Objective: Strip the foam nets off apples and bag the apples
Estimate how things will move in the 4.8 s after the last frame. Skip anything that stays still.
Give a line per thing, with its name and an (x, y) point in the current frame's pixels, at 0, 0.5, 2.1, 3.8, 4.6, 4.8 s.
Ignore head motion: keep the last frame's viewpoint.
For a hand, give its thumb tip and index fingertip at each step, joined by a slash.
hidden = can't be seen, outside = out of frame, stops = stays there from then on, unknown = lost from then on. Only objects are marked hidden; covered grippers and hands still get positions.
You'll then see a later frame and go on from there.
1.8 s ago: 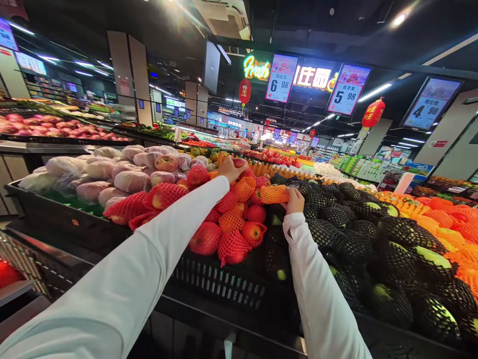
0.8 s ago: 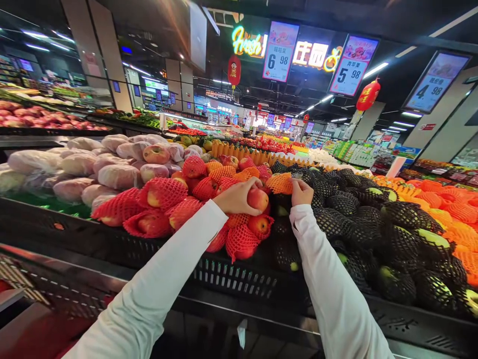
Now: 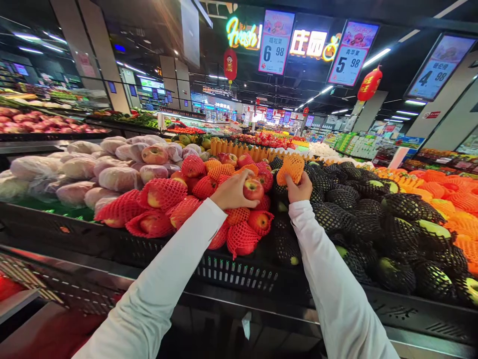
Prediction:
red apple: (253, 189) (256, 196) (252, 203) (253, 199) stops
orange foam net: (290, 170) (278, 171) (265, 186) (256, 195) stops
left hand: (259, 204)/(256, 182) (262, 207)/(262, 187) (256, 180)/(246, 175) (245, 185)/(241, 190) (242, 186)/(244, 187) (242, 188)/(246, 190)

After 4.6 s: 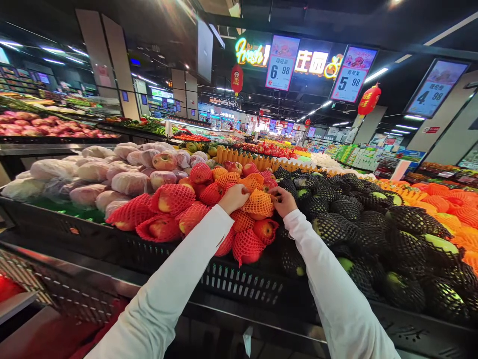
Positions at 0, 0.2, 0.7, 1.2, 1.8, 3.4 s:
red apple: (258, 205) (258, 206) (261, 208) (260, 204) (278, 191) (230, 169)
orange foam net: (258, 203) (259, 205) (259, 208) (257, 204) (275, 191) (230, 168)
left hand: (247, 194)/(250, 195) (247, 196)/(252, 198) (254, 194)/(255, 197) (259, 183)/(253, 188) (269, 195)/(258, 196) (243, 172)/(220, 164)
right hand: (270, 200)/(268, 196) (269, 198)/(268, 197) (257, 214)/(262, 199) (254, 216)/(263, 184) (282, 186)/(282, 180) (260, 197)/(265, 182)

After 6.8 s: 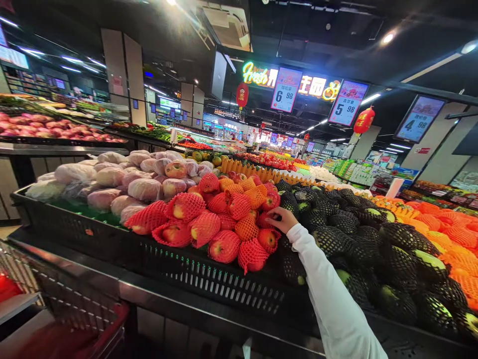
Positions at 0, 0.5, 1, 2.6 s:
red foam net: hidden hidden (258, 214) (268, 201)
right hand: (266, 220)/(266, 217) (265, 221)/(266, 218) (278, 200)/(271, 202) (292, 200)/(299, 202)

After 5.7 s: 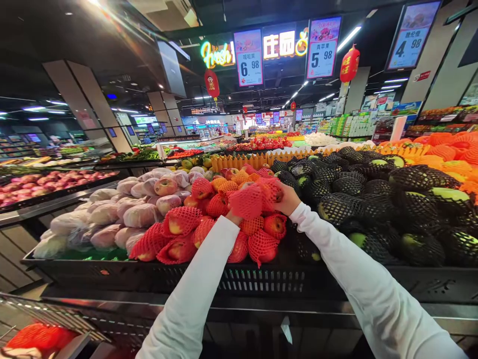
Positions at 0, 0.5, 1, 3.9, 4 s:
red foam net: (246, 202) (250, 204) (255, 205) (288, 178) (287, 179)
right hand: (264, 202)/(262, 185) (259, 211)/(260, 181) (262, 203)/(266, 185) (285, 179)/(286, 171) (284, 180)/(285, 171)

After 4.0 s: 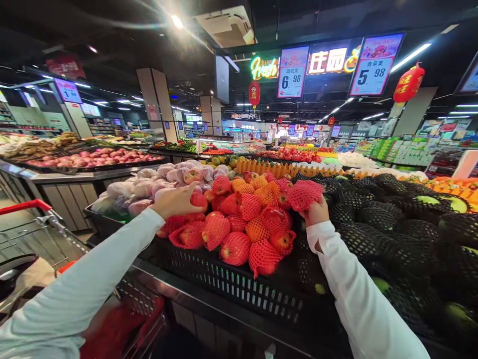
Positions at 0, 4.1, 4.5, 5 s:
red foam net: (305, 194) (293, 210) (294, 213) (283, 202)
red-yellow apple: (198, 201) (280, 201) (284, 211) (279, 202)
left hand: (205, 210)/(199, 189) (275, 195)/(284, 190) (279, 198)/(288, 196) unknown
right hand: (301, 195)/(304, 186) (270, 215)/(277, 189) (278, 208)/(279, 191) (277, 213)/(279, 203)

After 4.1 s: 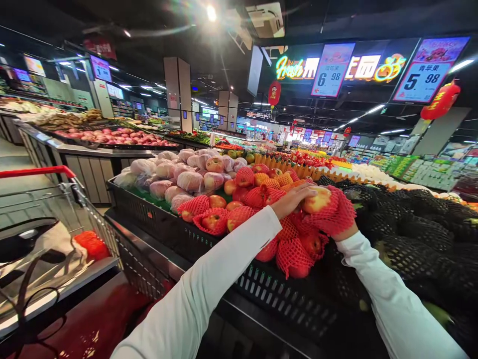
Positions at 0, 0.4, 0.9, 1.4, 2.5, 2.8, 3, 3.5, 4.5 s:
red foam net: (333, 211) (335, 216) (321, 201) (307, 188) (313, 203) (311, 197) (318, 198) (329, 196) hidden
red-yellow apple: (317, 200) (321, 212) (316, 201) (306, 185) (310, 202) (310, 198) (317, 198) (330, 197) hidden
right hand: (303, 215)/(313, 188) (312, 208)/(315, 190) (313, 213)/(315, 202) (337, 195)/(341, 191) (327, 202)/(339, 204) (331, 198)/(330, 195) (313, 208)/(326, 192) (333, 193)/(332, 193) (343, 190)/(335, 193)

